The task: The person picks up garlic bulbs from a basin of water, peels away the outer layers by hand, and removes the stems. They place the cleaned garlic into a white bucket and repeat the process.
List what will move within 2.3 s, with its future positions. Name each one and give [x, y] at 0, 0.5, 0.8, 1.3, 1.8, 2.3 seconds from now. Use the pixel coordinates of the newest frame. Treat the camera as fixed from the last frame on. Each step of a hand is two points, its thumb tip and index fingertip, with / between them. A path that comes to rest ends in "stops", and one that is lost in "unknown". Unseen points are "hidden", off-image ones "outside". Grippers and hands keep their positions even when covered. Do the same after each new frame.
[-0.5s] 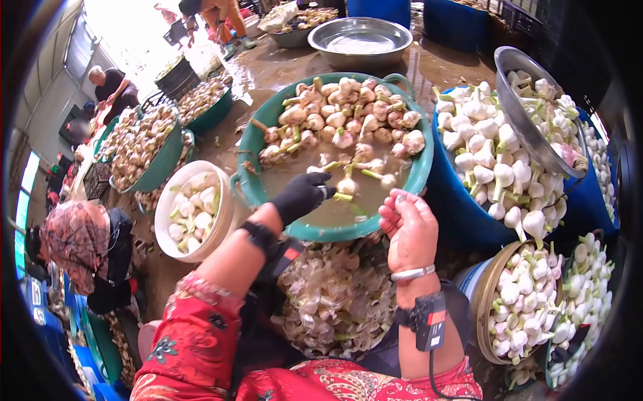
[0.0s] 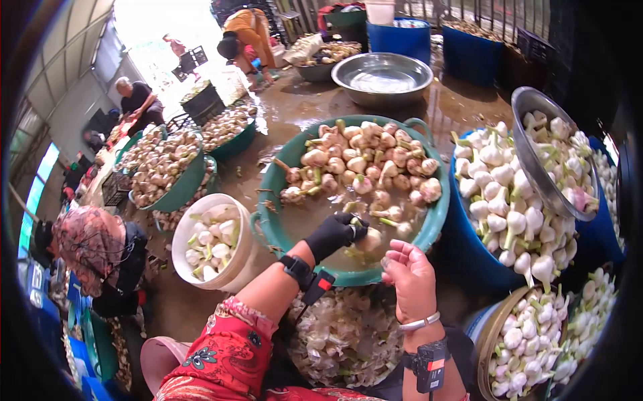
garlic bulb with green stem: [368, 239] [332, 283] [330, 277] [325, 311] [328, 297] [321, 288]
left hand: [363, 231]/[366, 228] [308, 273]/[319, 268] [306, 272]/[316, 268] [313, 288]/[319, 275] [311, 287]/[321, 276] [308, 285]/[313, 268]
right hand: [384, 261]/[393, 243] [326, 297]/[338, 264] [327, 286]/[335, 258] [336, 288]/[314, 299] [342, 282]/[336, 277] [336, 298]/[335, 287]

